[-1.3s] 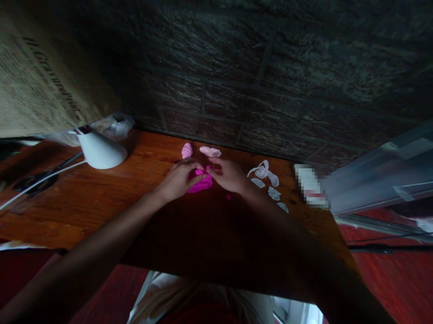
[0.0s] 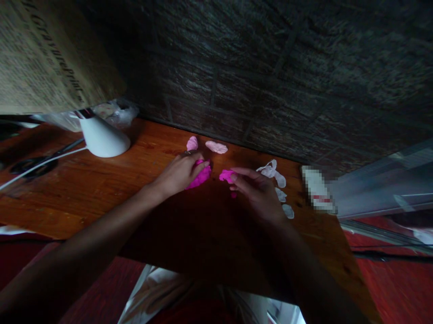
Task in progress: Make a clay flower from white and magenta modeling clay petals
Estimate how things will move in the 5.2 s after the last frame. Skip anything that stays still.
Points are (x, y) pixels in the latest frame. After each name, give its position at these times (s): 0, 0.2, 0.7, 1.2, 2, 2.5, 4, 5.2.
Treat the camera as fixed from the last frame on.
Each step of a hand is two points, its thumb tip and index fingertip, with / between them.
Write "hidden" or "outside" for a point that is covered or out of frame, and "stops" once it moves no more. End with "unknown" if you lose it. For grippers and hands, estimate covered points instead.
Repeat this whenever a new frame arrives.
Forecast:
large magenta clay lump: (201, 176) (209, 188) (215, 199) (206, 178) (202, 165) stops
shaped magenta clay piece: (227, 176) (227, 177) (220, 185) (253, 183) (231, 178) (227, 178) (228, 183) (230, 172)
left hand: (209, 163)/(205, 168) (221, 168)/(217, 179) (225, 173)/(221, 190) (209, 170)/(212, 160) (232, 185)/(234, 175) (229, 191)/(238, 170) (228, 191)/(246, 173) (229, 183)/(240, 167)
right hand: (231, 175)/(228, 170) (225, 177)/(224, 171) (214, 187)/(212, 183) (252, 157)/(249, 178) (237, 167)/(216, 174) (228, 176)/(222, 177) (229, 182)/(226, 175) (231, 175)/(232, 166)

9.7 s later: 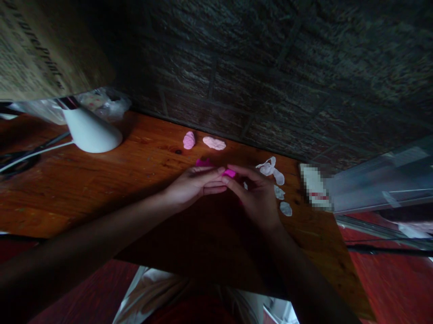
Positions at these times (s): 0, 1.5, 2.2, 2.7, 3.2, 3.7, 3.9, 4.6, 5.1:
shaped magenta clay piece: (229, 173) (229, 174) (229, 183) (226, 184) (224, 185) (228, 182) (228, 185) (225, 181) (228, 175)
left hand: (226, 170)/(230, 171) (232, 179)/(231, 183) (228, 185)/(233, 170) (232, 184)/(230, 181) (227, 181)/(225, 187) (230, 179)/(224, 185) (229, 181)/(224, 190) (233, 191)/(231, 176) (229, 174)/(232, 182)
right hand: (225, 179)/(228, 166) (228, 173)/(229, 170) (230, 172)/(226, 180) (231, 172)/(225, 182) (228, 172)/(221, 189) (227, 174)/(227, 186) (232, 172)/(226, 187) (230, 173)/(223, 184) (228, 182)/(225, 171)

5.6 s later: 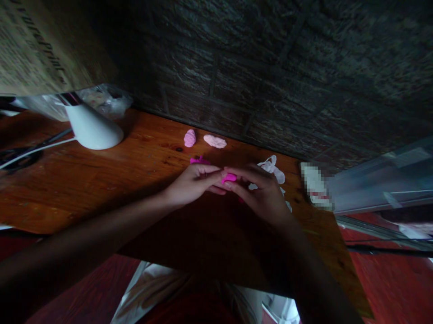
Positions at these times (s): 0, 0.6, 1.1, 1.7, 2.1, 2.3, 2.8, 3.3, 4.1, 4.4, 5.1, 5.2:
shaped magenta clay piece: (229, 177) (222, 165) (227, 168) (227, 171) (231, 172) (231, 176) (234, 180) (232, 183) (234, 185) (233, 185) (234, 182) (233, 181)
left hand: (231, 176)/(234, 179) (226, 168)/(229, 166) (229, 175)/(232, 170) (231, 177)/(233, 171) (231, 172)/(235, 172) (229, 174)/(232, 168) (233, 183)/(237, 175) (228, 177)/(233, 175) (235, 196)/(241, 182) (235, 195)/(238, 182) (235, 192)/(234, 185) (235, 192)/(234, 183)
right hand: (227, 185)/(222, 171) (243, 202)/(236, 201) (236, 180)/(233, 172) (236, 178)/(232, 170) (239, 177)/(236, 168) (240, 180)/(237, 168) (240, 176)/(238, 165) (237, 176)/(234, 165) (236, 179)/(232, 169) (236, 178)/(232, 169) (236, 175)/(232, 167) (238, 174)/(233, 166)

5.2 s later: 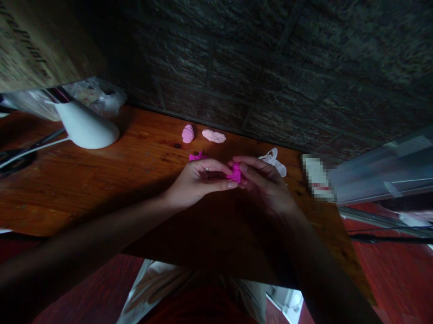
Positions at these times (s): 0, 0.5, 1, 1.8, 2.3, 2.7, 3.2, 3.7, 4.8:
shaped magenta clay piece: (235, 176) (235, 174) (233, 168) (230, 168) (234, 170) (233, 172) (230, 176) (228, 180) (229, 174)
small magenta clay ball: (236, 167) (236, 164) (243, 161) (240, 162) (240, 159) (237, 162) (235, 167) (233, 170) (234, 163)
left hand: (237, 187)/(236, 178) (235, 179)/(235, 172) (231, 164)/(235, 169) (228, 160)/(233, 162) (233, 170)/(235, 166) (233, 169)/(237, 172) (234, 175)/(235, 168) (234, 171)/(237, 172) (230, 169)/(234, 169)
right hand: (239, 168)/(234, 160) (239, 168)/(234, 155) (238, 168)/(237, 152) (235, 168)/(243, 144) (234, 170)/(238, 148) (240, 166)/(235, 155) (237, 170)/(233, 160) stops

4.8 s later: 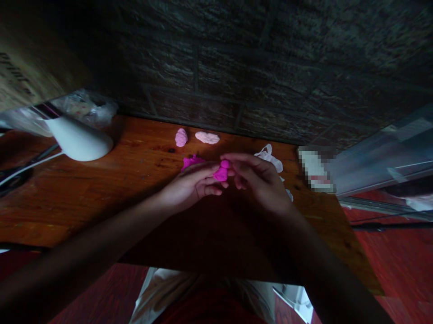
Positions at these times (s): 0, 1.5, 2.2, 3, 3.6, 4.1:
shaped magenta clay piece: (221, 175) (217, 174) (219, 166) (223, 162) (221, 169) (221, 171)
small magenta clay ball: (225, 164) (217, 163) (216, 156) (225, 151) (221, 159) (221, 161)
left hand: (222, 170)/(226, 169) (220, 174)/(221, 167) (220, 177)/(224, 167) (219, 168)/(217, 163) (214, 177)/(222, 173) (214, 183)/(225, 177)
right hand: (231, 164)/(223, 158) (223, 182)/(217, 175) (220, 178)/(221, 166) (224, 170)/(221, 161) (221, 173)/(216, 172) (221, 178)/(219, 170)

